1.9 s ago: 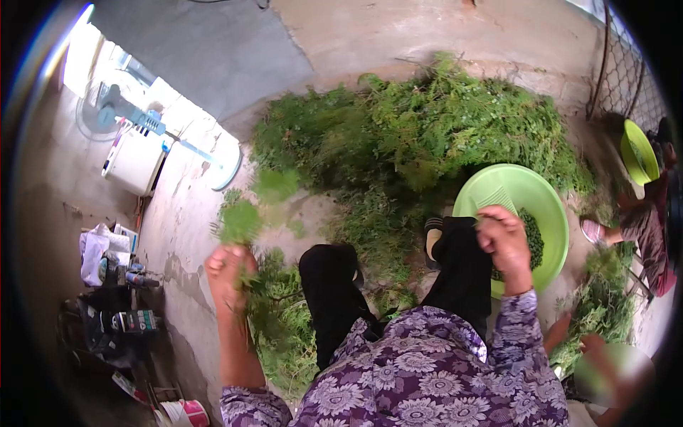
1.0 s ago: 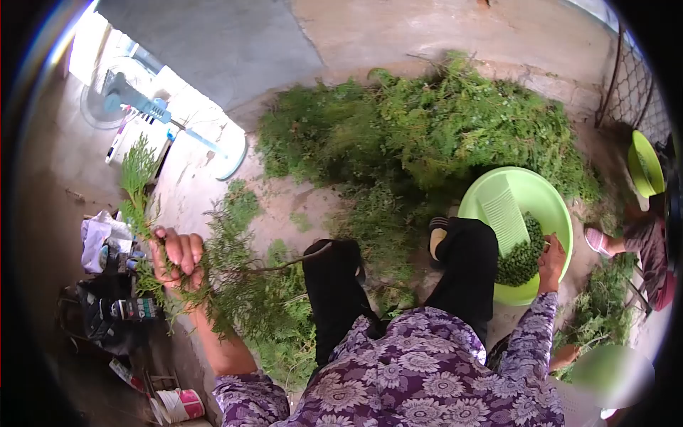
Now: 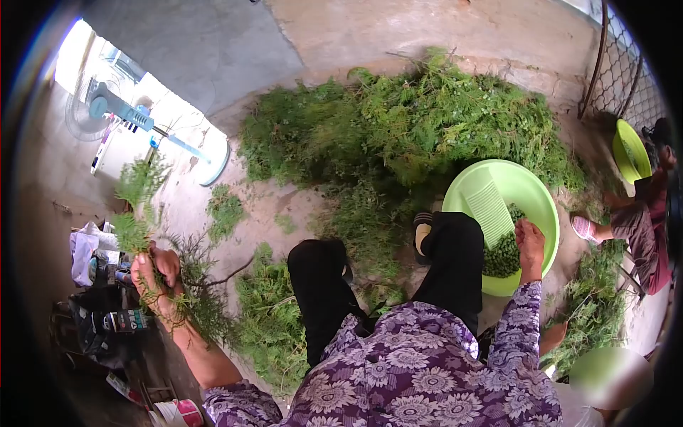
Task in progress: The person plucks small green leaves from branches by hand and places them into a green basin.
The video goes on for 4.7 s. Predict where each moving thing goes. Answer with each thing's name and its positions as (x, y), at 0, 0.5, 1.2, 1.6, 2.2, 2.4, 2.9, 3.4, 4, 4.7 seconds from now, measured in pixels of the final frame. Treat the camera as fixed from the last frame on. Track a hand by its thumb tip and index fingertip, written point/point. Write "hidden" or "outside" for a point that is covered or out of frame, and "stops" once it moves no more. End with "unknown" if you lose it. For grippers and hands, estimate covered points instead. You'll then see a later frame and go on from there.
leafy cypress branch: (176, 280) (261, 305) hidden hidden hidden hidden hidden hidden hidden hidden
cypress branch with green cones: hidden hidden hidden hidden (362, 219) (362, 219) (362, 219) (363, 225) (346, 203) (340, 180)
left hand: (141, 251)/(154, 250) (214, 287)/(203, 281) (275, 258)/(268, 245) (311, 231)/(307, 221) (319, 216)/(315, 208) (312, 205)/(308, 195) (315, 207)/(311, 195) (310, 207)/(307, 195) (315, 199)/(311, 189) (335, 169)/(339, 170)
right hand: (525, 219)/(520, 222) (519, 217)/(514, 219) (382, 262)/(385, 260) (387, 276)/(390, 274) (371, 253)/(377, 251) (360, 243)/(364, 238) (366, 240)/(369, 240) (368, 246)/(367, 244) (340, 175)/(347, 181) (336, 158)/(335, 151)

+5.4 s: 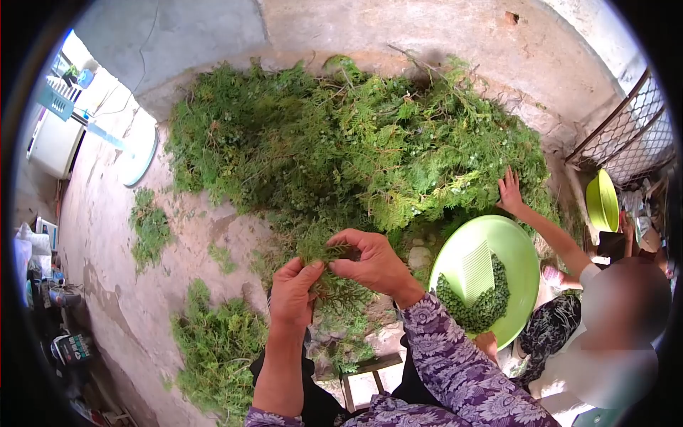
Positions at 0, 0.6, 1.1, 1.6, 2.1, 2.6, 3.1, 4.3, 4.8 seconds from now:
cypress branch with green cones: (329, 272) (314, 280) (319, 283) (319, 281) (318, 279) (314, 280) (313, 282) (298, 260) (310, 258)
left hand: (317, 262)/(321, 255) (301, 276)/(304, 270) (305, 277)/(309, 270) (310, 275)/(313, 269) (310, 274)/(311, 265) (300, 272)/(302, 267) (293, 271)/(294, 267) (229, 254)/(233, 246) (300, 259)/(301, 252)
right hand: (336, 262)/(330, 247) (344, 245)/(331, 238) (324, 268)/(314, 265) (325, 272)/(319, 260) (319, 258)/(316, 252) (309, 252)/(305, 257) (336, 234)/(340, 232) (310, 256)/(325, 266) (298, 273)/(301, 267)

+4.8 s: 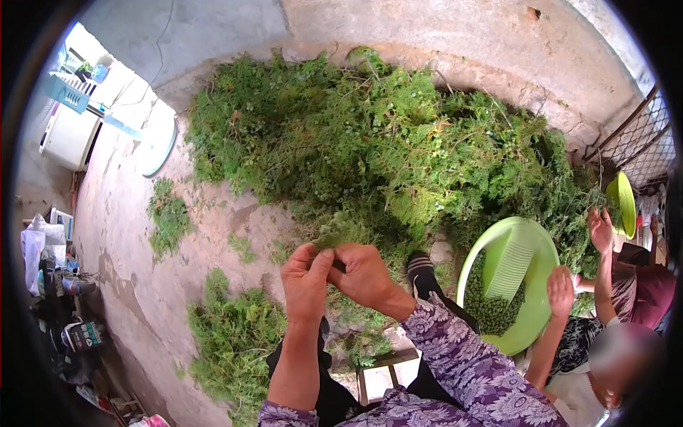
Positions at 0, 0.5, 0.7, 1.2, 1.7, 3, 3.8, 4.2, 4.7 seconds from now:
cypress branch with green cones: (336, 251) (339, 258) (344, 258) (345, 262) (333, 258) (340, 260) (332, 261) (335, 263) (340, 265)
handful of small green cones: hidden hidden hidden hidden hidden hidden (373, 251) (360, 245) (385, 240)
left hand: (328, 251)/(329, 244) (318, 247)/(324, 247) (329, 249)/(336, 250) (321, 249)/(325, 256) (306, 243)/(312, 251) (317, 249)/(318, 256) (307, 246)/(311, 257) (313, 247)/(316, 256) (319, 247)/(323, 253)
right hand: (325, 266)/(328, 259) (366, 222)/(364, 219) (350, 246)/(355, 231) (389, 204)/(388, 209) (352, 236)/(350, 231) (352, 234)/(348, 242) (363, 220)/(363, 238) (334, 251)/(342, 258) (372, 219)/(365, 214)

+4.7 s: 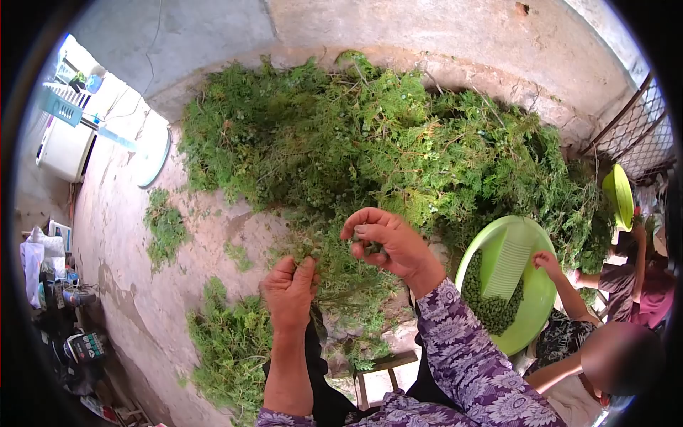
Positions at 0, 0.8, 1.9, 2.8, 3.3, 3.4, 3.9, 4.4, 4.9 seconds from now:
cypress branch with green cones: (329, 273) (336, 278) (314, 280) (334, 286) stops
handful of small green cones: (372, 248) (347, 252) hidden (349, 259) (356, 260) (356, 261) (351, 262) (367, 263) (351, 259)
left hand: (308, 257)/(312, 263) (317, 261)/(325, 266) (291, 262)/(292, 270) (317, 268)/(317, 272) (321, 271)/(320, 277) (314, 267)/(314, 274) (315, 266)/(315, 273) (324, 272)/(322, 277) (330, 274)/(330, 284)
right hand: (359, 228)/(352, 223) (330, 268)/(326, 255) (360, 247)/(358, 247) (332, 274)/(331, 266) (341, 281)/(340, 275) (340, 280)/(334, 267) (338, 279)/(331, 266) (352, 248)/(345, 242) (337, 271)/(332, 268)

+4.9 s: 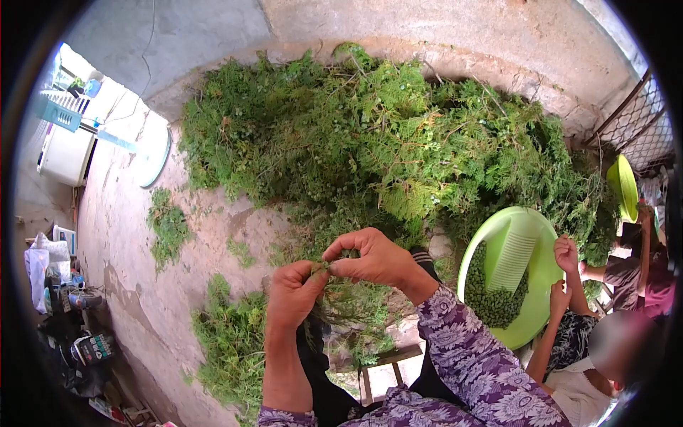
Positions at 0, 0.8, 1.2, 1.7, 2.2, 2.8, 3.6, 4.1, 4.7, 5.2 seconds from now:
cypress branch with green cones: (333, 286) (326, 280) (316, 280) (316, 284) (343, 352) (320, 345) (287, 275) (283, 261) (323, 253) (337, 261)
handful of small green cones: (348, 254) (365, 250) (363, 243) (489, 253) hidden hidden hidden hidden hidden hidden
left hand: (327, 270)/(327, 280) (311, 258)/(314, 267) (288, 252)/(294, 264) (289, 260)/(295, 269) (382, 373)/(388, 370) (360, 366)/(361, 358) (330, 317)/(326, 301) (304, 269)/(310, 268) (329, 260)/(333, 268) (330, 263)/(324, 279)
right hand: (334, 267)/(329, 263) (354, 227)/(342, 231) (371, 199)/(341, 225) (485, 234)/(483, 237) (497, 262)/(500, 264) (354, 311)/(352, 308) (340, 258)/(338, 258) (320, 258)/(310, 254) (348, 241)/(346, 217) (369, 223)/(367, 214)

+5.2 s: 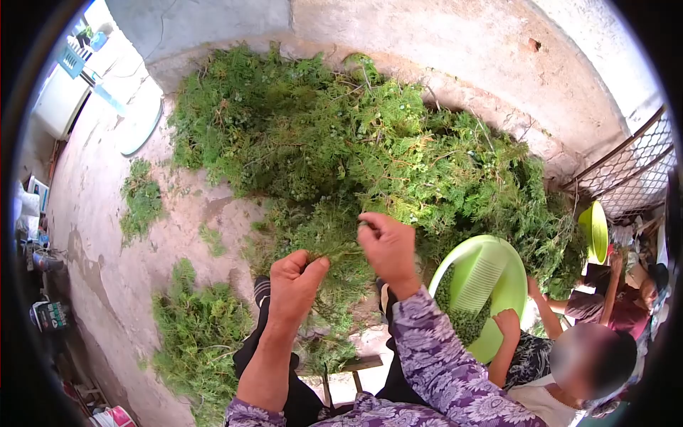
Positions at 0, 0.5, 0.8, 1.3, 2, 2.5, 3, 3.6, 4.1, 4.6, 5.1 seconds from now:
cypress branch with green cones: (331, 258) (319, 262) (322, 264) (321, 262) (304, 264) (280, 261) (301, 260) (329, 243) (307, 252) (279, 246) (287, 245)
left hand: (324, 260)/(316, 275) (315, 265)/(321, 265) (318, 266)/(320, 270) (313, 263)/(316, 265) (268, 258)/(268, 258) (217, 253)/(226, 265) (243, 302)/(263, 304) (287, 251)/(301, 260) (287, 247)/(292, 234) (277, 241)/(267, 232) (291, 243)/(283, 233)
right hand: (364, 227)/(363, 219) (335, 257)/(324, 252) (330, 258)/(327, 253) (327, 261)/(325, 259) (351, 247)/(346, 249) (327, 255)/(318, 254) (309, 254)/(300, 261) (329, 247)/(322, 252) (302, 279)/(301, 289) (319, 264)/(313, 263) (306, 268)/(306, 258)

